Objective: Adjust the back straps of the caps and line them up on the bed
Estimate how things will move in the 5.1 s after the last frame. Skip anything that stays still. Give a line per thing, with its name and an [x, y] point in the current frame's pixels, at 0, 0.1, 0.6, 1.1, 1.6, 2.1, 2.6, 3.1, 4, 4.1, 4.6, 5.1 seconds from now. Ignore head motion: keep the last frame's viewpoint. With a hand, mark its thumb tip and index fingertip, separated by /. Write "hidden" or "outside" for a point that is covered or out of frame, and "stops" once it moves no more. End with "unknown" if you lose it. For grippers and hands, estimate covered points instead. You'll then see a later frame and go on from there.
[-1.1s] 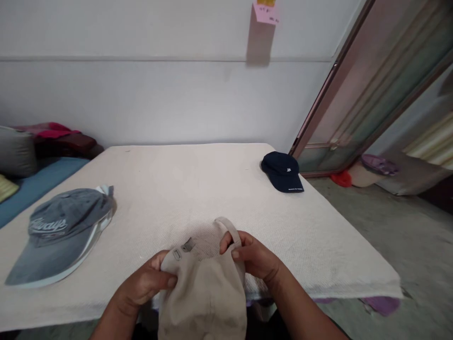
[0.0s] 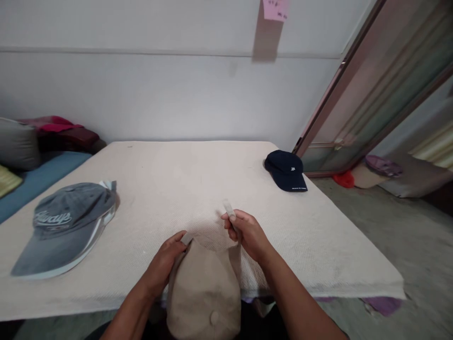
beige baseball cap: [205, 291] [204, 291] [199, 299] [199, 302] [199, 306] [199, 308] [199, 310] [199, 312] [200, 308] stops
left hand: [192, 242]/[198, 239] [193, 242]/[198, 241] [197, 246]/[200, 249] [197, 250]/[199, 249] [189, 254]/[197, 251] [193, 256]/[201, 263] [194, 259]/[204, 262] [195, 263]/[208, 257] [198, 252]/[210, 254] [199, 253]/[210, 257] [193, 248]/[201, 254] [205, 258]/[214, 265]
right hand: [230, 215]/[224, 217] [231, 215]/[227, 219] [209, 238]/[216, 245] [207, 245]/[213, 252] [209, 255]/[211, 259] [208, 256]/[209, 261] [207, 259]/[210, 263] [207, 260]/[210, 263] [210, 251]/[204, 245] [209, 255]/[203, 247] [211, 250]/[206, 250] [208, 259]/[201, 249]

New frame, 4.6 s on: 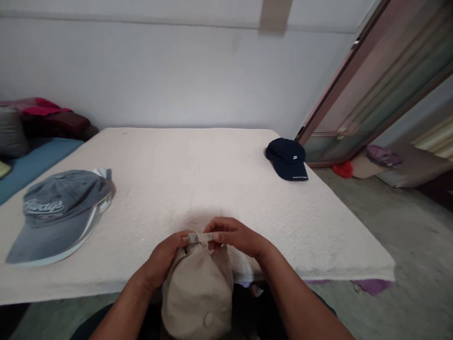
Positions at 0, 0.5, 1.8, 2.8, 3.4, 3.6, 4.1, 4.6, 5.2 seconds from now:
left hand: [192, 236]/[200, 242] [204, 246]/[213, 252] [206, 251]/[211, 241] [204, 244]/[197, 242] [199, 240]/[192, 251] [199, 242]/[190, 251] [198, 244]/[195, 250] [195, 252]/[198, 253] [198, 252]/[199, 252]
right hand: [210, 238]/[205, 238] [207, 247]/[200, 237] [210, 240]/[203, 235] [203, 252]/[199, 239] [204, 252]/[201, 241] [205, 252]/[202, 242] [207, 250]/[202, 238] [208, 241]/[207, 238] [204, 242]/[204, 238]

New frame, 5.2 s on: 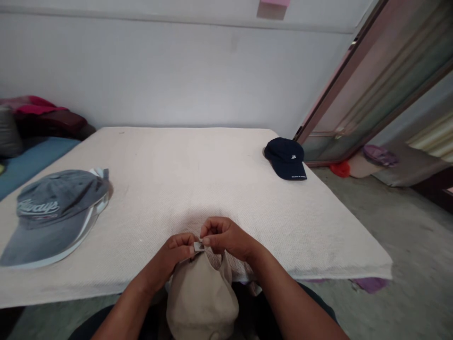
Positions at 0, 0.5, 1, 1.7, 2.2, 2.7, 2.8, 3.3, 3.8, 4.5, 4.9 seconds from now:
beige baseball cap: [202, 295] [202, 293] [203, 294] [202, 295] [203, 294] [202, 296] [202, 297] [201, 296] [202, 294] [211, 271] [203, 265]
left hand: [198, 252]/[198, 252] [198, 252]/[192, 252] [197, 251]/[188, 249] [197, 244]/[196, 250] [198, 245]/[192, 250] [198, 250]/[192, 248] [198, 253]/[194, 248] [193, 234]/[198, 246] [195, 242]/[194, 245] [184, 243]/[190, 239] [175, 214]/[185, 212]
right hand: [204, 242]/[204, 238] [204, 239]/[204, 237] [201, 252]/[199, 241] [202, 255]/[200, 243] [205, 242]/[202, 236] [201, 259]/[197, 245] [201, 259]/[196, 247] [203, 251]/[198, 240] [202, 246]/[199, 238] [227, 209]/[225, 216] [226, 212]/[224, 220]

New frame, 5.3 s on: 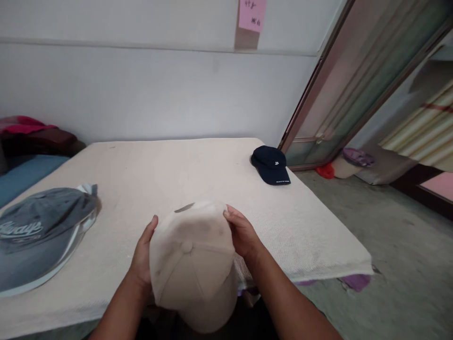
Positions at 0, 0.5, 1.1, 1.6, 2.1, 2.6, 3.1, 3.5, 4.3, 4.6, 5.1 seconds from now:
beige baseball cap: [194, 263] [202, 249] [182, 218] [231, 152] [238, 166] stops
grey cap with Always lettering: [39, 235] [39, 235] [39, 235] [39, 235] [39, 235] [39, 235] [39, 235] [39, 235] outside [18, 201] [185, 230]
left hand: [161, 221]/[182, 220] [177, 228]/[180, 214] [160, 209]/[158, 197] [181, 208]/[184, 200] [184, 211]/[185, 205] [168, 213]/[167, 210] [38, 264]/[51, 255] outside/[4, 285] [59, 237]/[53, 240] [113, 233]/[114, 234] [182, 290]/[183, 268]
right hand: [224, 213]/[218, 209] [236, 201]/[233, 201] [227, 234]/[215, 226] [252, 170]/[250, 166] [254, 171]/[251, 171] [252, 183]/[253, 184] [218, 215]/[218, 214] [215, 215]/[216, 213] unknown

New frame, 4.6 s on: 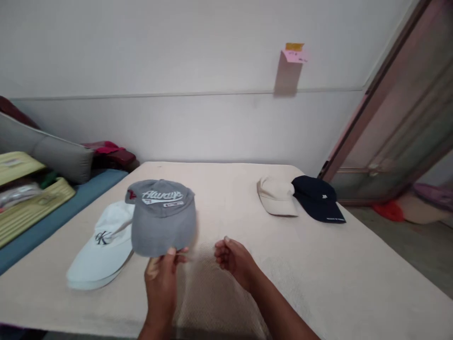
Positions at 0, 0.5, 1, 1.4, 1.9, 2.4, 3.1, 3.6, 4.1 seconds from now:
grey cap with Always lettering: [163, 215] [240, 262] [223, 302] outside outside outside outside outside outside
left hand: [175, 248]/[175, 249] [238, 333]/[235, 305] unknown
right hand: [227, 236]/[220, 245] [268, 233]/[260, 224] [265, 299]/[242, 279] [269, 278]/[257, 272] [262, 268]/[254, 271] [255, 263]/[252, 272] [246, 270]/[250, 276] [243, 284]/[246, 288] [243, 289]/[247, 294]

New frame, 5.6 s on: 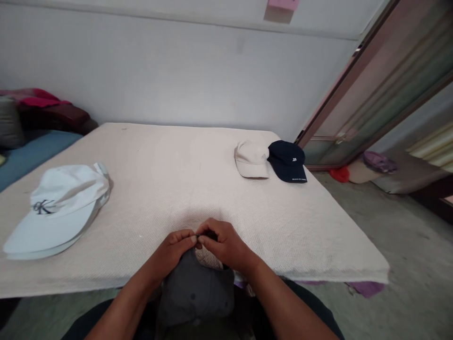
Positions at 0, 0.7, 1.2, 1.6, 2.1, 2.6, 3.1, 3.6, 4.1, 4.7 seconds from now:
grey cap with Always lettering: [196, 293] [198, 291] [199, 294] [200, 295] [201, 296] [202, 302] [205, 299] [203, 295] [202, 292] [203, 291]
left hand: [199, 238]/[201, 247] [202, 238]/[206, 247] [203, 244]/[211, 246] [204, 249]/[213, 249] [204, 248]/[207, 251] [209, 255]/[207, 264] [212, 256]/[212, 260] [205, 251]/[206, 250] [204, 249]/[206, 248] [204, 251]/[200, 255]
right hand: [201, 239]/[198, 241] [205, 232]/[202, 233] [205, 241]/[206, 241] [206, 246]/[209, 244] [208, 245]/[207, 243] [214, 258]/[212, 254] [216, 257]/[214, 253] [210, 240]/[210, 238] [207, 242]/[203, 241] [206, 245]/[208, 241]

